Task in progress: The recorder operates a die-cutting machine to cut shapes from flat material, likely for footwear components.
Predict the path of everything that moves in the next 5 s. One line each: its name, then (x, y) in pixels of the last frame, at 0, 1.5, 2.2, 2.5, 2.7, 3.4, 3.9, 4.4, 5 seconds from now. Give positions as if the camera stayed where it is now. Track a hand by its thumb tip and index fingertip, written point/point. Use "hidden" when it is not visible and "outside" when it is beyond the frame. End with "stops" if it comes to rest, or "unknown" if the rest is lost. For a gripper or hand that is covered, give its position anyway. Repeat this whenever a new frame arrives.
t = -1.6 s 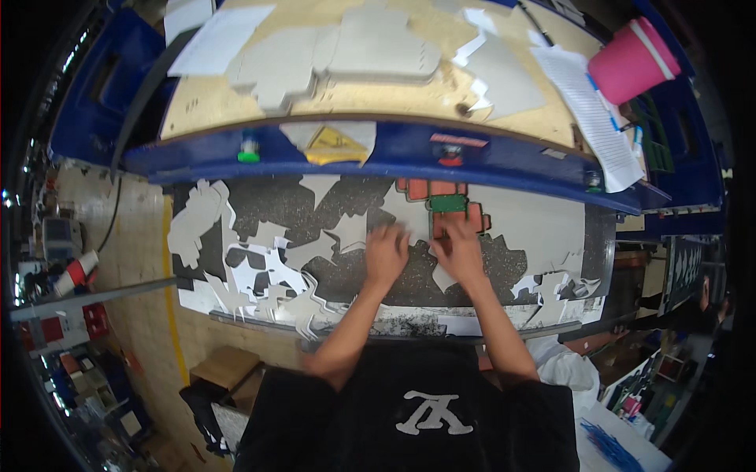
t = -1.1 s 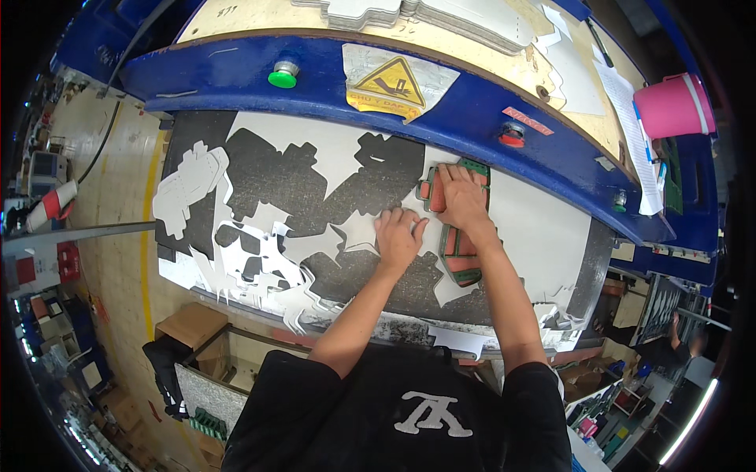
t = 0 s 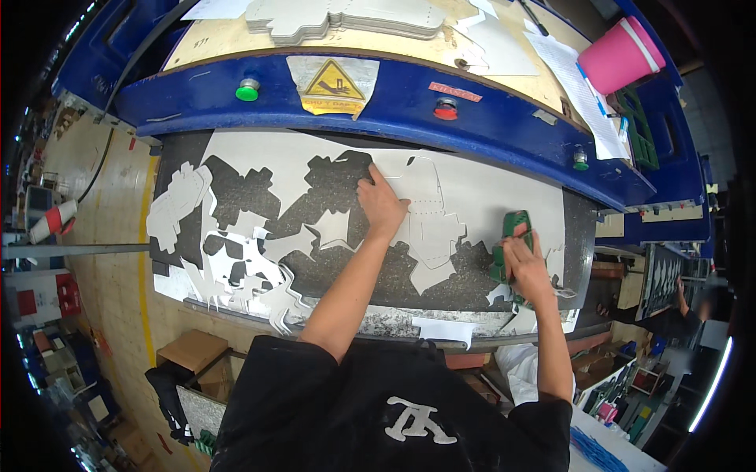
green cutting die with orange pads: (514, 248) hidden (509, 256) (514, 261) (517, 264) (517, 264) (517, 264) (517, 264) (498, 269)
grey die-cut cardboard blank: (428, 215) (481, 241) (230, 239) stops
large grey cardboard sheet: (490, 203) (490, 203) (490, 203) (490, 203) (490, 203) (490, 203) (526, 207) (523, 219) (528, 224)
bunch of grey and white cardboard scraps: (584, 289) (584, 289) (584, 289) (584, 289) (584, 289) (584, 289) (584, 289) (584, 289) (556, 283)
left hand: (409, 198)/(376, 168) (423, 241)/(403, 221) (325, 286)/(316, 275) (358, 331)/(348, 322) (312, 320)/(295, 316) (412, 209)/(398, 201) (433, 188)/(416, 193) (436, 211)/(413, 210) (484, 282)/(519, 263)
right hand: (515, 270)/(506, 241) (503, 296)/(498, 297) (500, 274)/(533, 264) (532, 281)/(558, 280) (512, 314)/(534, 311) (547, 249)/(540, 256) (546, 247)/(541, 254) (533, 284)/(530, 295) (533, 282)/(528, 298)

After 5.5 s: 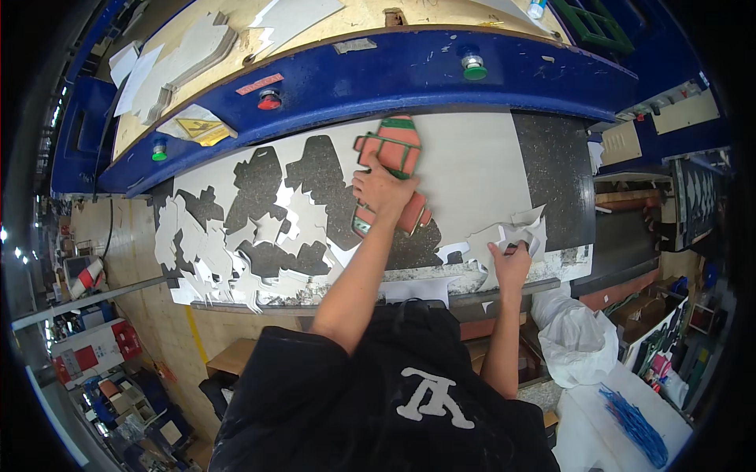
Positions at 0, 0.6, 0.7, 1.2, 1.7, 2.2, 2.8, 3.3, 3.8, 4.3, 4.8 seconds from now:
green cutting die with orange pads: (390, 177) (386, 170) (394, 169) (399, 162) (405, 162) (412, 167) (425, 185) (422, 182) (398, 175) (396, 166) (399, 166)
left hand: (415, 185)/(378, 154) (409, 215)/(369, 197) (418, 218)/(388, 199) (367, 183)/(340, 162) (359, 176)/(344, 163) (362, 185)/(348, 169) (366, 197)/(353, 182) (364, 193)/(350, 180) (354, 185)/(338, 177) (355, 178)/(339, 170) (354, 194)/(338, 181)
right hand: (489, 244)/(510, 247) (405, 244)/(420, 197) (420, 227)/(436, 186) (428, 217)/(433, 198) (433, 219)/(439, 199) (448, 226)/(450, 205) (460, 243)/(464, 229) (458, 240)/(461, 226) (429, 229)/(432, 210) (429, 220)/(432, 200) (428, 220)/(433, 199)

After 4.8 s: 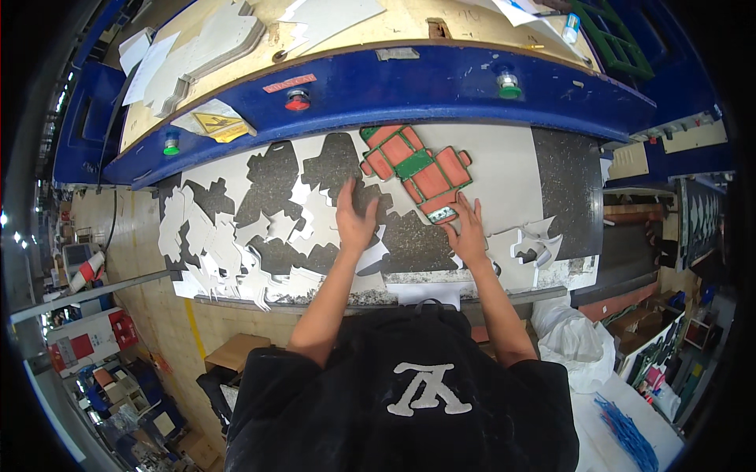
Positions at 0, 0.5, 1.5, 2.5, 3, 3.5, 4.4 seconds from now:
green cutting die with orange pads: (415, 166) (428, 168) (428, 168) (428, 168) (428, 168) (428, 168) (431, 162)
dark speckled sliding cutting table: (380, 218) (372, 218) (388, 201) (387, 207) (385, 212) (370, 212) (370, 212)
bunch of grey and white cardboard scraps: (527, 247) (527, 247) (527, 247) (525, 237) (546, 226) (549, 265) (541, 234)
left hand: (372, 194)/(356, 180) (386, 307)/(387, 290) (393, 296)/(388, 286) (393, 301)/(388, 292) (385, 306)/(380, 295) (408, 212)/(389, 188) (422, 228)/(403, 196)
right hand: (443, 224)/(450, 203) (462, 222)/(472, 218) (427, 296)/(429, 281) (497, 246)/(525, 213) (567, 232)/(608, 225) (526, 274)/(539, 248) (407, 182)/(421, 132)

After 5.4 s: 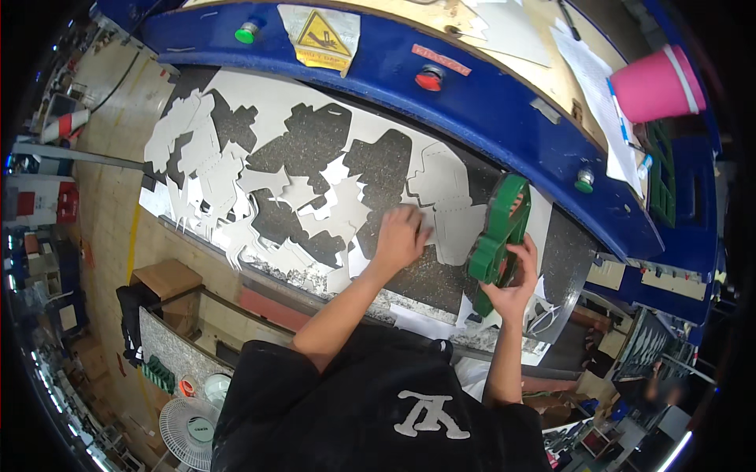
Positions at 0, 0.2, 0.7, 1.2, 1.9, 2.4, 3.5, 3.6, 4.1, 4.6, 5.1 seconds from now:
green cutting die with orange pads: (499, 236) (527, 253) (559, 289) (505, 254) (504, 249) stops
grey die-cut cardboard blank: (446, 203) (446, 203) (446, 203) (427, 206) (306, 182) (310, 181) hidden hidden hidden hidden hidden
bunch of grey and white cardboard scraps: (541, 313) (541, 313) (541, 313) (541, 313) (541, 313) (541, 313) (520, 325) (515, 320) (508, 327) (491, 320) (480, 349)
left hand: (428, 233)/(421, 209) (436, 199)/(416, 165) (439, 191)/(429, 150) (422, 196)/(432, 162) (260, 201)/(237, 175) (412, 283)/(412, 256) (447, 285)/(443, 246) (448, 282)/(440, 247) (443, 257)/(434, 259) (435, 237)/(427, 238) (443, 234)/(426, 226)
right hand: (480, 273)/(504, 245) (486, 282)/(517, 262) (563, 317)/(568, 277) (493, 273)/(505, 259) (494, 271)/(515, 228) (524, 274)/(540, 257) (491, 295)/(524, 290) (495, 293)/(524, 292) (495, 301)/(512, 311) (489, 291)/(497, 296) (474, 311)/(470, 313)

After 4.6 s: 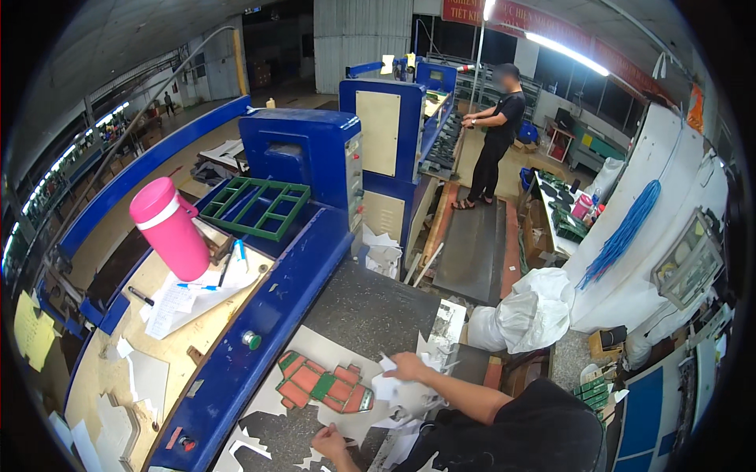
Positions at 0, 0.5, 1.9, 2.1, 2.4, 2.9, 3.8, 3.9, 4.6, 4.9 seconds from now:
bunch of grey and white cardboard scraps: (402, 385) (426, 395) (421, 277) (412, 291) (404, 303) (416, 220) (441, 339) (425, 330) (394, 345) (400, 323)
left hand: (332, 423)/(333, 429) (325, 421)/(320, 431) (402, 361)/(382, 352) (401, 345)/(376, 343) (390, 361)/(360, 358) (408, 396)/(386, 381) (415, 342)/(406, 331) (400, 350)/(397, 342) (404, 371)/(401, 368) (397, 356)/(390, 350)
right hand: (382, 377)/(391, 365) (396, 395)/(405, 392) (412, 307)/(404, 301) (403, 323)/(398, 321) (405, 344)/(394, 339) (410, 250)/(411, 238) (467, 319)/(463, 319) (439, 337)/(436, 335) (411, 350)/(402, 353) (416, 332)/(409, 335)

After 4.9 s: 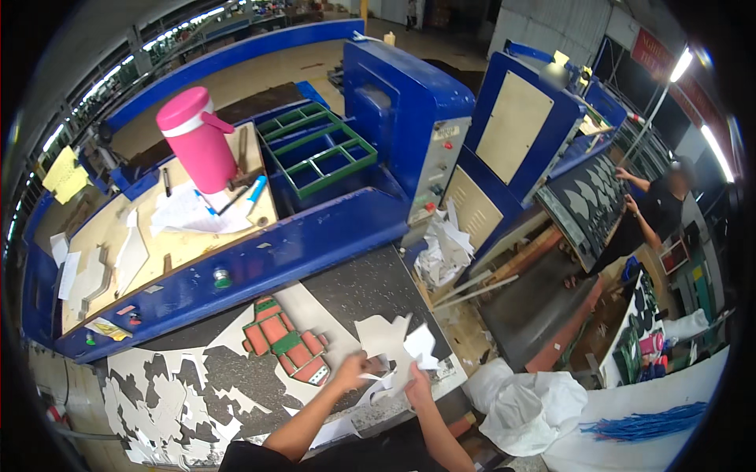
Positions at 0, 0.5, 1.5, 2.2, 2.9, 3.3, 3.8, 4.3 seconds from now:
bunch of grey and white cardboard scraps: (396, 348) (397, 359) (407, 351) (438, 382) (449, 361) (466, 266) hidden hidden
pointed white cardboard scrap: hidden (305, 409) (305, 409) (305, 409) (305, 409) (305, 409) (305, 409) (320, 412)
left hand: (371, 370)/(373, 360) (396, 377)/(398, 374) (376, 345)/(368, 325) (383, 406)/(384, 392) (412, 377)/(416, 367) (345, 378)/(340, 373) (298, 418)/(289, 412) (268, 432)/(263, 423)
right hand: (410, 362)/(404, 358) (414, 371)/(410, 368) (415, 352)/(417, 351) (453, 395)/(452, 390) (456, 381)/(457, 378) (467, 264)/(471, 270) (452, 316)/(458, 310) (336, 439)/(333, 419)

